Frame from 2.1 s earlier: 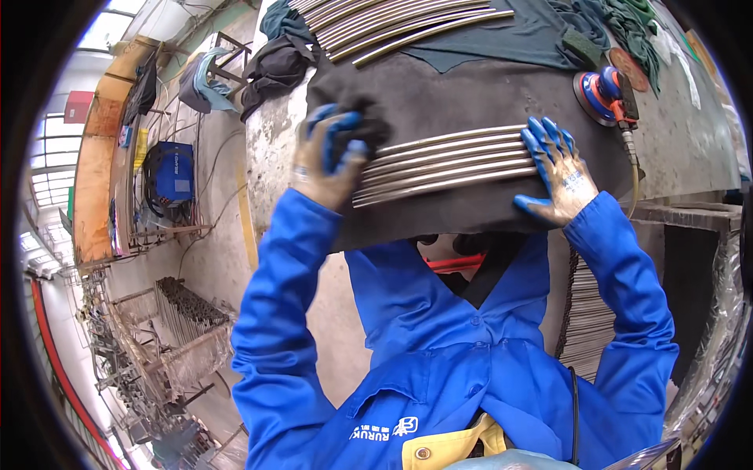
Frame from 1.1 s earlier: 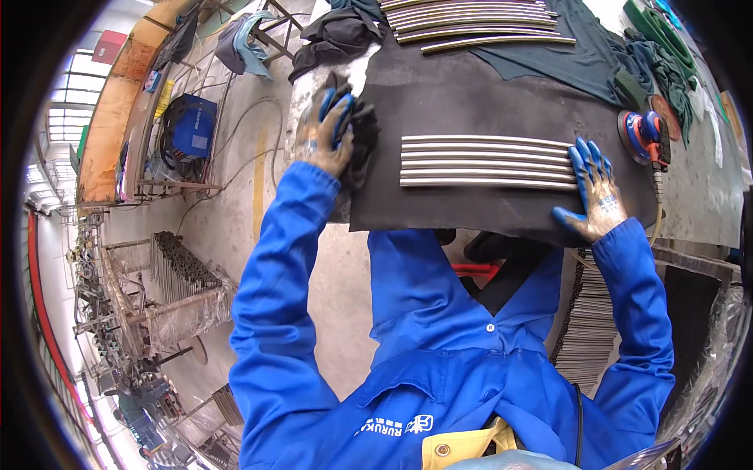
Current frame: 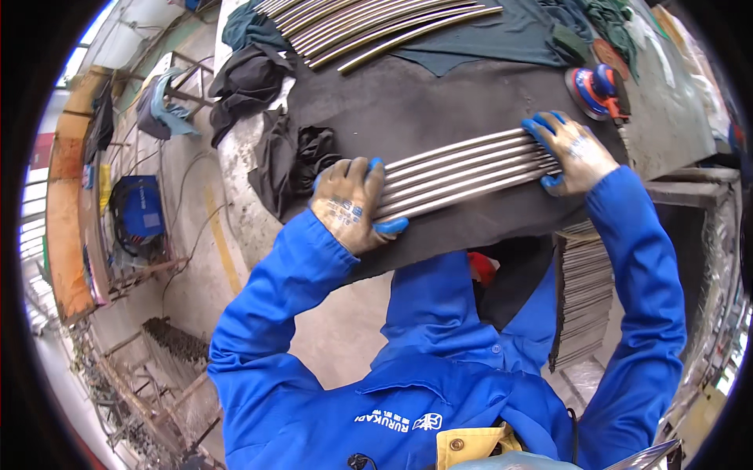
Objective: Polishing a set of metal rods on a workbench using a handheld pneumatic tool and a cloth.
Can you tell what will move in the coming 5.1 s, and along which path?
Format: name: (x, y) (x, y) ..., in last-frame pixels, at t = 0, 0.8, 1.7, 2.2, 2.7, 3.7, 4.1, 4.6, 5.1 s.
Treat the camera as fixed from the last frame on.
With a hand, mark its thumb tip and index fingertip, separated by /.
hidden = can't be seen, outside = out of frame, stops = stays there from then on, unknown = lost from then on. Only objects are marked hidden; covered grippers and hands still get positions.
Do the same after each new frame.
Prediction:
bunch of curved metal rods: (459, 173) (473, 241) (560, 326) hidden hidden hidden hidden hidden hidden
left hand: (401, 212)/(383, 160) (396, 261)/(409, 241) (672, 362)/(685, 373) (671, 356)/(686, 367) (674, 358)/(686, 367) (673, 353)/(685, 370) (671, 358)/(686, 365) (670, 358)/(684, 368) (669, 368)/(685, 376)
right hand: (555, 177)/(531, 122) (552, 254)/(555, 252) (539, 342)/(538, 342) (544, 313)/(550, 316) (544, 342)/(543, 341) (572, 323)/(577, 313) (564, 339)/(564, 328) (591, 350)/(584, 335) (582, 359)/(589, 343)

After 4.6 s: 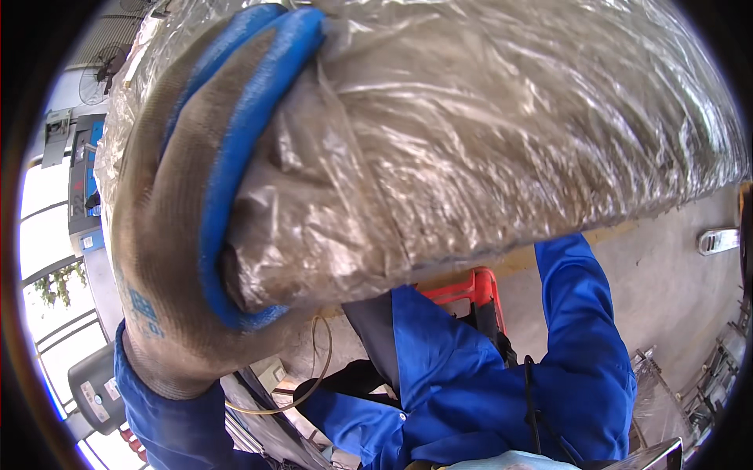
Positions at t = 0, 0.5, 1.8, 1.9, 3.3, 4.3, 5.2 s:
bunch of curved metal rods: (230, 431) (230, 431) (230, 431) (230, 431) (222, 407) (227, 405) (267, 420)
left hand: (302, 237)/(282, 56) (317, 262)/(265, 42) (305, 459)/(287, 460) (307, 457)/(289, 458) (255, 423)/(250, 422) (257, 425)/(252, 425) (298, 429)/(275, 433)
right hand: (525, 134)/(501, 149) (539, 156)/(514, 138) (302, 342)/(293, 331) (296, 335)/(287, 323) (297, 278)/(286, 267) (281, 313)/(275, 305) (259, 398)/(249, 388)

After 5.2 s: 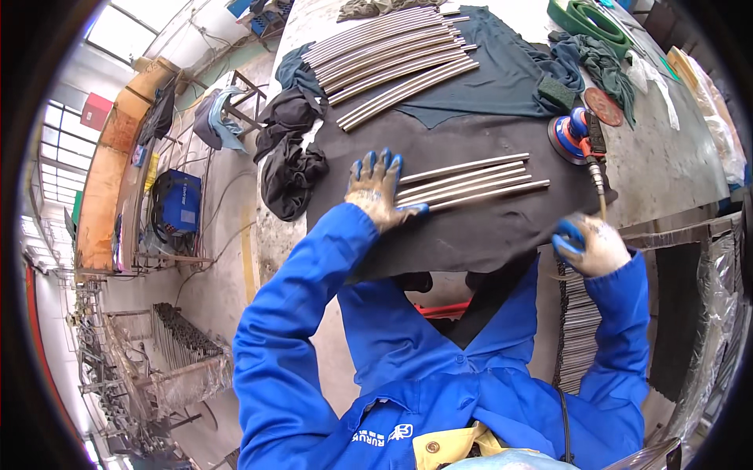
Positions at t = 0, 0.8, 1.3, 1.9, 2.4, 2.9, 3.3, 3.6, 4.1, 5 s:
bunch of curved metal rods: (459, 184) (440, 186) (439, 186) (440, 183) (449, 183) (448, 181) (452, 179) (458, 178) (458, 176) (450, 173)
blue and orange pneumatic sander: (576, 135) (576, 135) (576, 135) (576, 135) (576, 135) (576, 135) (576, 135) (573, 134) (553, 145) (521, 155)
left hand: (412, 213)/(397, 163) (376, 190)/(369, 166) (362, 134)/(360, 120) (374, 187)/(373, 158) (379, 194)/(365, 166) (385, 210)/(373, 171) (387, 211)/(373, 165) (408, 194)/(392, 155) (410, 190)/(395, 154) unknown
right hand: (557, 248)/(565, 232) (507, 187)/(505, 148) (510, 185)/(512, 143) (515, 171)/(511, 131) (523, 160)/(520, 130) (526, 188)/(513, 147) (541, 170)/(534, 126) (570, 130)/(587, 107) (553, 150)/(561, 114) (519, 150)/(520, 114)

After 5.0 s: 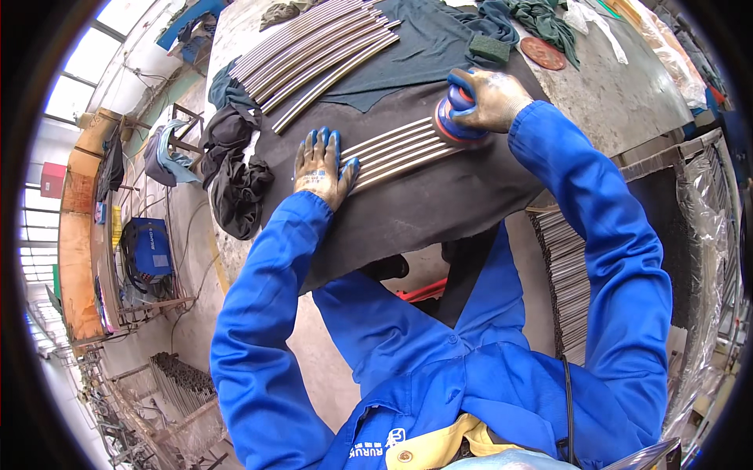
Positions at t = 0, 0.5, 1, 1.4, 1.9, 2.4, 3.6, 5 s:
blue and orange pneumatic sander: (462, 116) (439, 115) (460, 115) (475, 113) (477, 93) (448, 113) (455, 117) (421, 116)
right hand: (460, 112)/(454, 76) (437, 113)/(435, 76) (457, 117)/(458, 82) (468, 116)/(470, 85) (475, 92)/(469, 67) (456, 107)/(458, 88) (458, 123)/(452, 90) (426, 121)/(418, 87)

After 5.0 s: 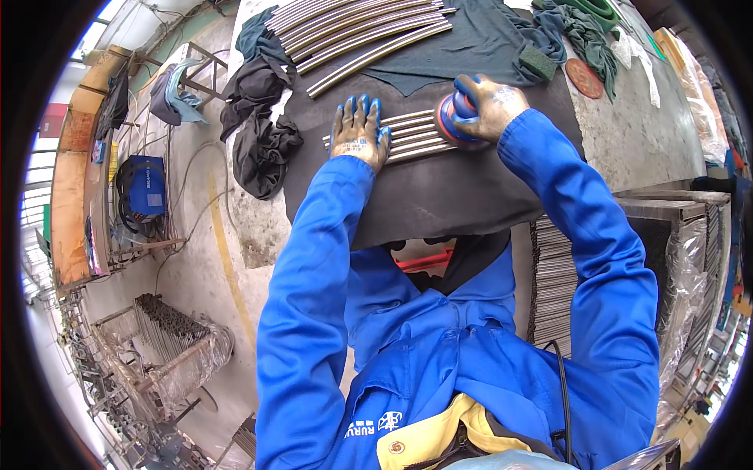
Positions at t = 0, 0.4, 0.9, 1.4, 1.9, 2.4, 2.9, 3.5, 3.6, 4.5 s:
bunch of curved metal rods: hidden (410, 134) (419, 139) (429, 135) (424, 140) (411, 140) (403, 136) (412, 143) (413, 144) hidden
blue and orange pneumatic sander: (464, 117) (467, 108) (492, 120) (542, 116) (529, 123) (484, 130) (443, 119) (463, 127) (461, 128) (446, 131)
right hand: (465, 120)/(464, 85) (467, 110)/(469, 76) (492, 123)/(496, 86) (540, 124)/(551, 93) (533, 131)/(543, 96) (482, 131)/(486, 96) (444, 120)/(445, 86) (464, 128)/(466, 92) (461, 130)/(462, 93) (448, 131)/(447, 93)

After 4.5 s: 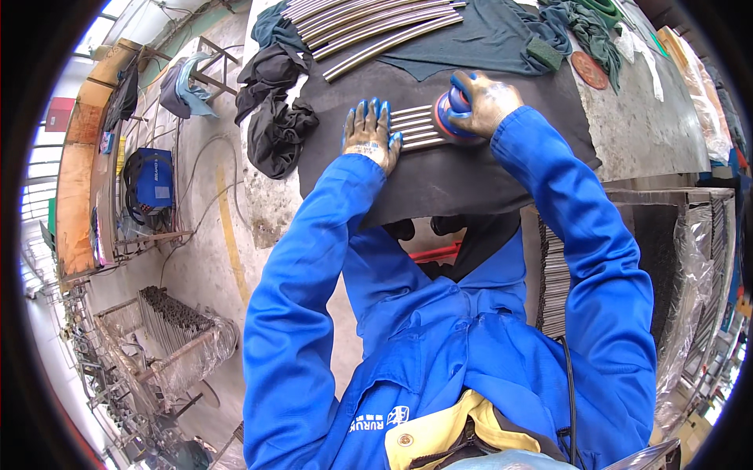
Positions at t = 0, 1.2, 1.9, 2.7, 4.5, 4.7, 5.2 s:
blue and orange pneumatic sander: (459, 114) (482, 116) (468, 97) (467, 100) (475, 107) (502, 109) (491, 99)
right hand: (461, 113)/(459, 79) (483, 118)/(487, 83) (469, 98)/(471, 65) (467, 103)/(468, 72) (472, 108)/(473, 76) (501, 111)/(504, 78) (491, 101)/(493, 70)

